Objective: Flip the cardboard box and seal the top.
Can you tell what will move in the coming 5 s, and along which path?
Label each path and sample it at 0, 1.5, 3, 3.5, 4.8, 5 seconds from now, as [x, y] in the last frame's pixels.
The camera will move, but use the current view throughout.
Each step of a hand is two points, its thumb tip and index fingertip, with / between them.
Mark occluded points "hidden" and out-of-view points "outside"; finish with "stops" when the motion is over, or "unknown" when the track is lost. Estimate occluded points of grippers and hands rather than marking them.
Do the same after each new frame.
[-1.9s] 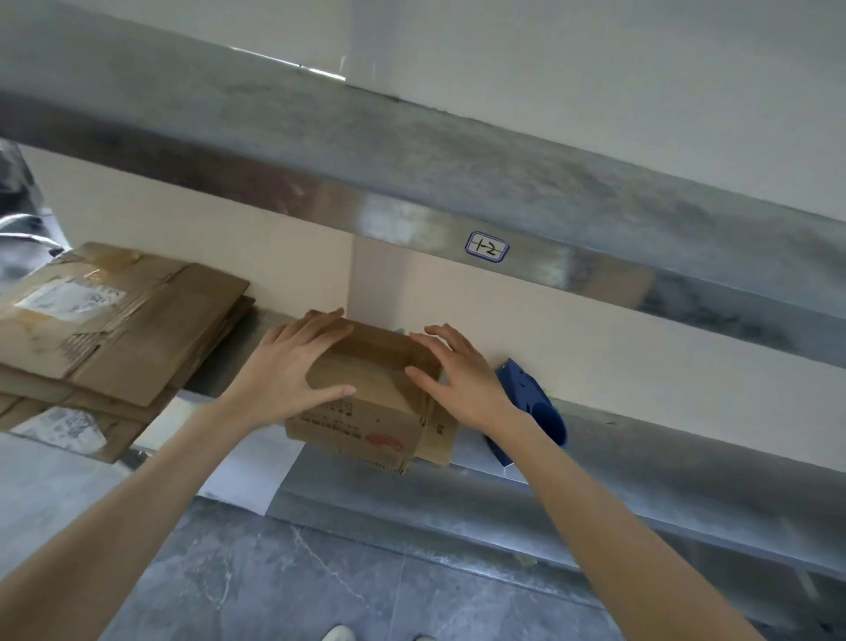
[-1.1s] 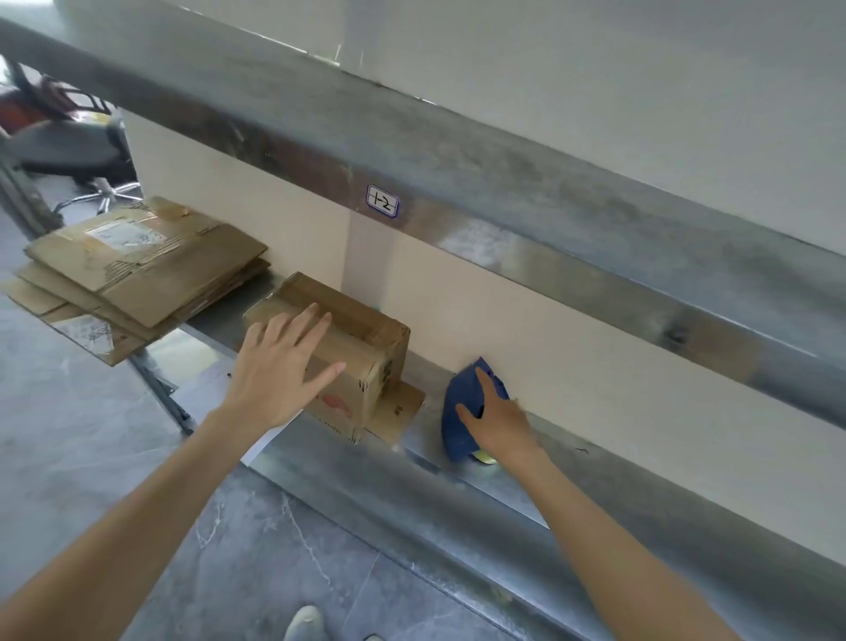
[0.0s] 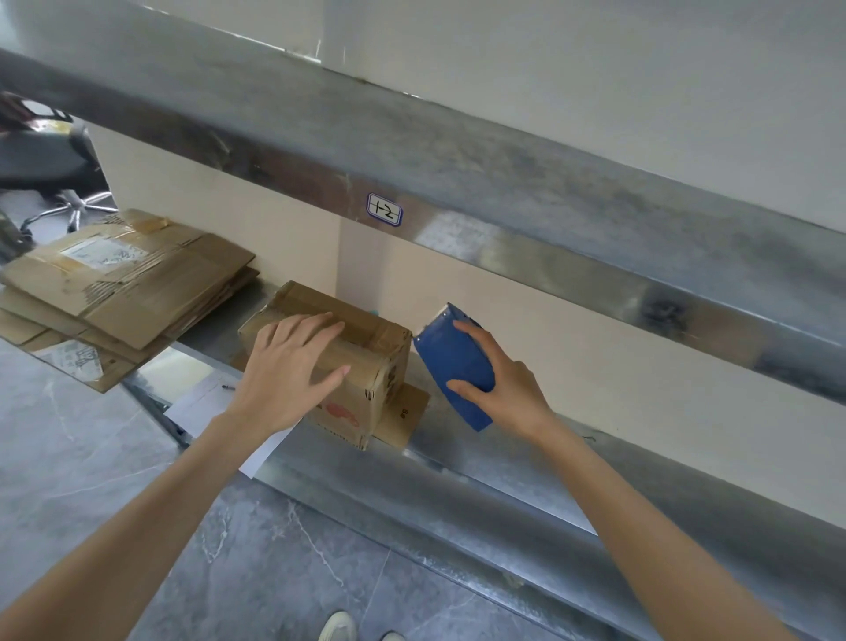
small brown cardboard box: [336, 359] [337, 352] [325, 353] stops
blue tape dispenser: [456, 363] [449, 395] [459, 353] [455, 348] [449, 342] [447, 343]
left hand: [347, 363]/[339, 330] [346, 391]/[371, 374] [349, 389]/[347, 367] [348, 383]/[348, 368] [392, 398]/[366, 342] [373, 391]/[365, 343]
right hand: [446, 377]/[455, 323] [456, 419]/[421, 369] [463, 375]/[430, 334] [458, 368]/[424, 329] [449, 362]/[419, 321] [449, 363]/[415, 324]

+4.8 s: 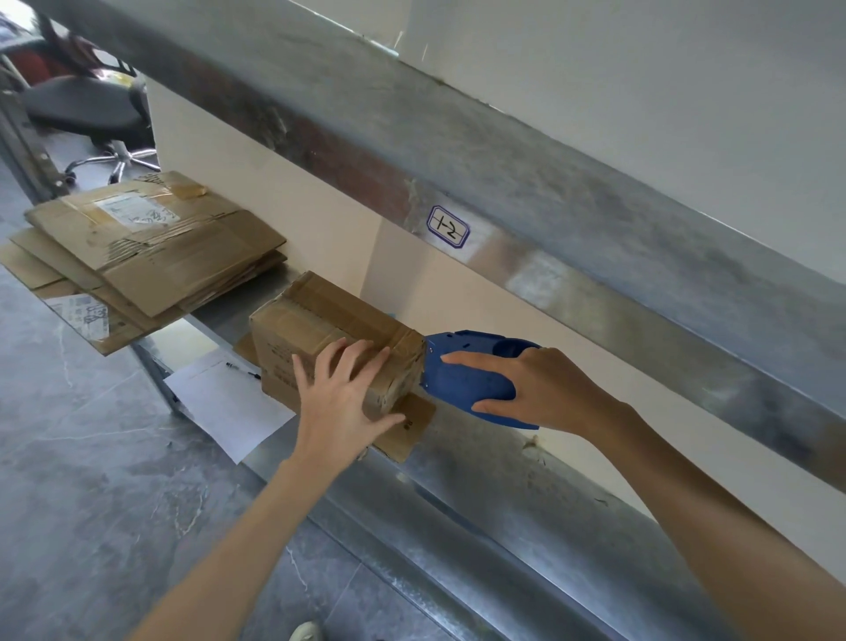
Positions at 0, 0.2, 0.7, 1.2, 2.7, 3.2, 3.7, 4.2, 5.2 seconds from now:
blue tape dispenser: [478, 377] [477, 380] [446, 391] [475, 376] [458, 374] [446, 390] [463, 419] [460, 420] [463, 435]
left hand: [402, 421]/[386, 355] [383, 409]/[384, 356] [348, 414]/[367, 352] [342, 410]/[364, 353] [345, 410]/[367, 355] [349, 411]/[367, 353] [352, 411]/[365, 352] [352, 413]/[362, 359] [356, 385]/[358, 358]
right hand: [471, 396]/[448, 346] [473, 398]/[444, 349] [447, 407]/[414, 359] [481, 392]/[450, 345] [454, 395]/[436, 343] [436, 402]/[459, 334] [441, 434]/[465, 381] [449, 438]/[460, 386] [391, 378]/[394, 354]

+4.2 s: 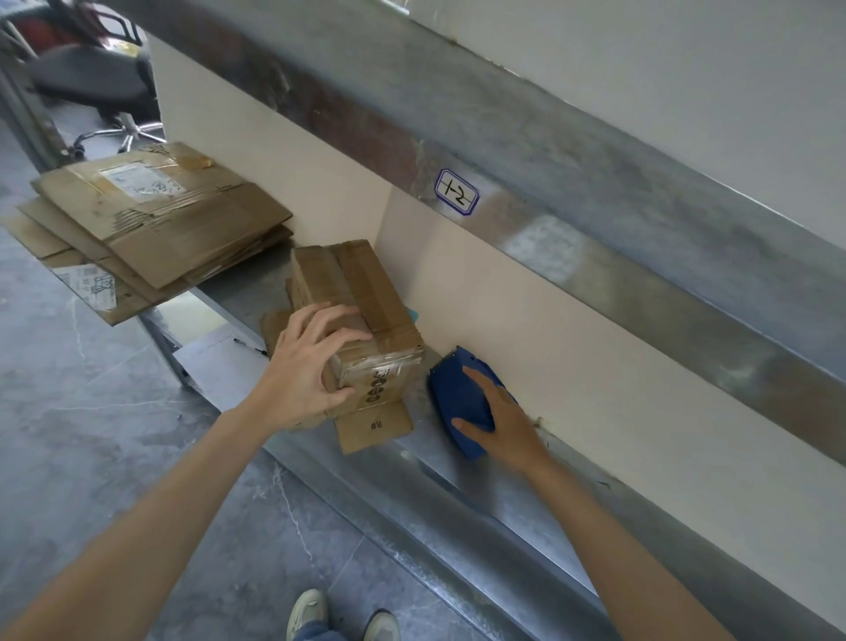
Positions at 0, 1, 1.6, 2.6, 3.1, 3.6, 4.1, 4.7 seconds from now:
left hand: [356, 389]/[367, 335] [360, 361]/[363, 334] [349, 359]/[355, 339] [348, 359]/[355, 337] [344, 359]/[355, 337] [342, 356]/[354, 337] [351, 352]/[357, 335] [364, 366]/[367, 330]
right hand: [453, 418]/[466, 366] [396, 355]/[399, 331] [414, 342]/[399, 328] [411, 362]/[419, 300] [412, 355]/[410, 300] [401, 358]/[389, 312] [387, 382]/[399, 306] [386, 358]/[378, 313]

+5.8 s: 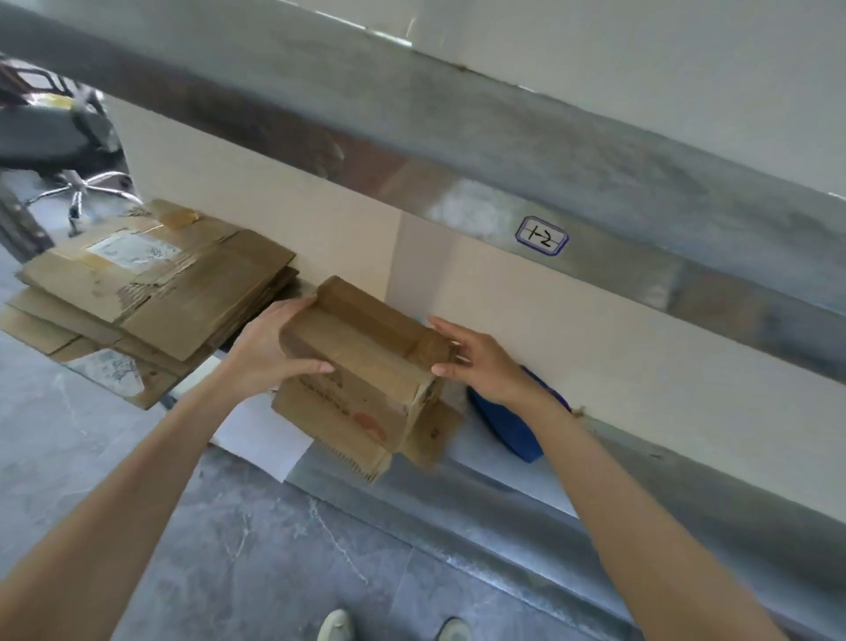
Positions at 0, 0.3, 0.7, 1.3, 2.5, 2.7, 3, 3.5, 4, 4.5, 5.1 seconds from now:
small brown cardboard box: [370, 366] [352, 359] [342, 364] [327, 385] [404, 367] [400, 370] [393, 384] [396, 367] [400, 374] [394, 351] [403, 361]
left hand: [334, 367]/[315, 294] [328, 364]/[294, 300] [298, 374]/[288, 294] [281, 431]/[271, 344] [431, 408]/[389, 367] [430, 408]/[382, 364] [413, 438]/[357, 382] [410, 407]/[370, 363] [406, 404]/[379, 373] [400, 387]/[369, 348] [427, 408]/[406, 375]
right hand: [432, 373]/[430, 322] [405, 345]/[439, 308] [384, 389]/[424, 313] [387, 360]/[396, 303] [446, 389]/[428, 342] [442, 388]/[425, 341] [442, 406]/[428, 339] [435, 389]/[434, 329] [426, 389]/[431, 338] [432, 359]/[427, 325] [448, 393]/[445, 341]

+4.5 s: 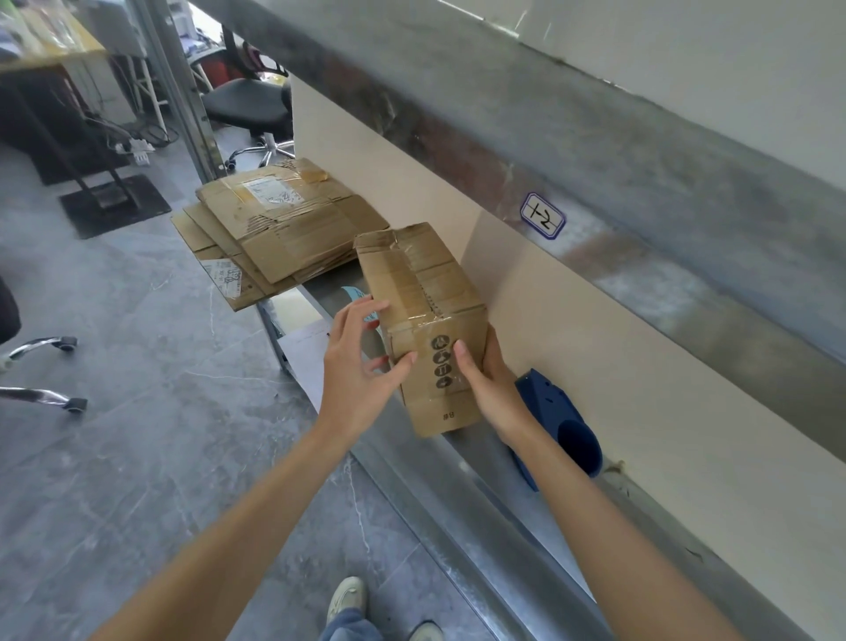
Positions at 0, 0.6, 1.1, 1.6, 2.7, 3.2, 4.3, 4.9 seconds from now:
small brown cardboard box: [423, 321] [434, 338] [435, 342] [435, 342] [435, 342] [435, 342] [425, 339] [425, 337]
blue tape dispenser: [555, 428] [555, 428] [555, 428] [534, 429] [553, 386] [533, 373] [503, 355] [503, 352]
left hand: [415, 354]/[392, 304] [441, 388]/[430, 350] [426, 381]/[420, 334] [416, 401]/[409, 341] [401, 385]/[398, 344] [415, 352]/[423, 318] [465, 408]/[482, 366] [468, 403]/[480, 339]
right hand: [454, 340]/[468, 313] [467, 383]/[479, 333] [491, 378]/[509, 323] [519, 421]/[544, 368] [540, 389]/[557, 347] [519, 383]/[552, 304] [489, 378]/[525, 295] [488, 389]/[499, 295]

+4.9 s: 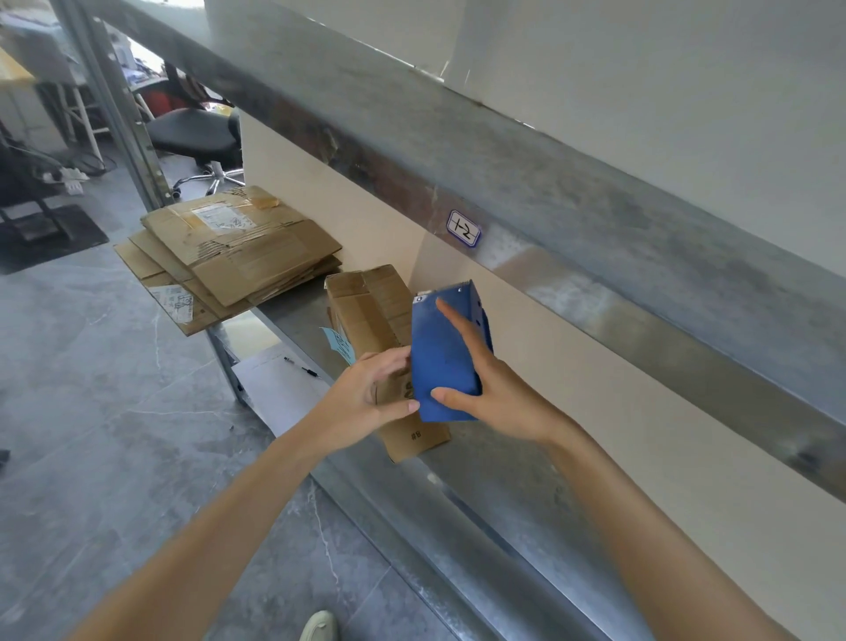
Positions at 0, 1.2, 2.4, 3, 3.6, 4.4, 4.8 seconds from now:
small brown cardboard box: [377, 344] [380, 342] [382, 320] stops
blue tape dispenser: [448, 352] [454, 347] [442, 389] [431, 405] [422, 397] [428, 380] [434, 382]
left hand: [420, 402]/[428, 342] [427, 402]/[441, 357] [379, 363]/[402, 353] [386, 366]/[416, 366] [387, 360]/[416, 343] [413, 381]/[402, 339] [403, 371]/[402, 337]
right hand: [437, 387]/[441, 301] [450, 382]/[471, 285] [438, 426]/[425, 350] [426, 446]/[412, 367] [424, 425]/[423, 340] [429, 390]/[436, 319] [436, 387]/[441, 322]

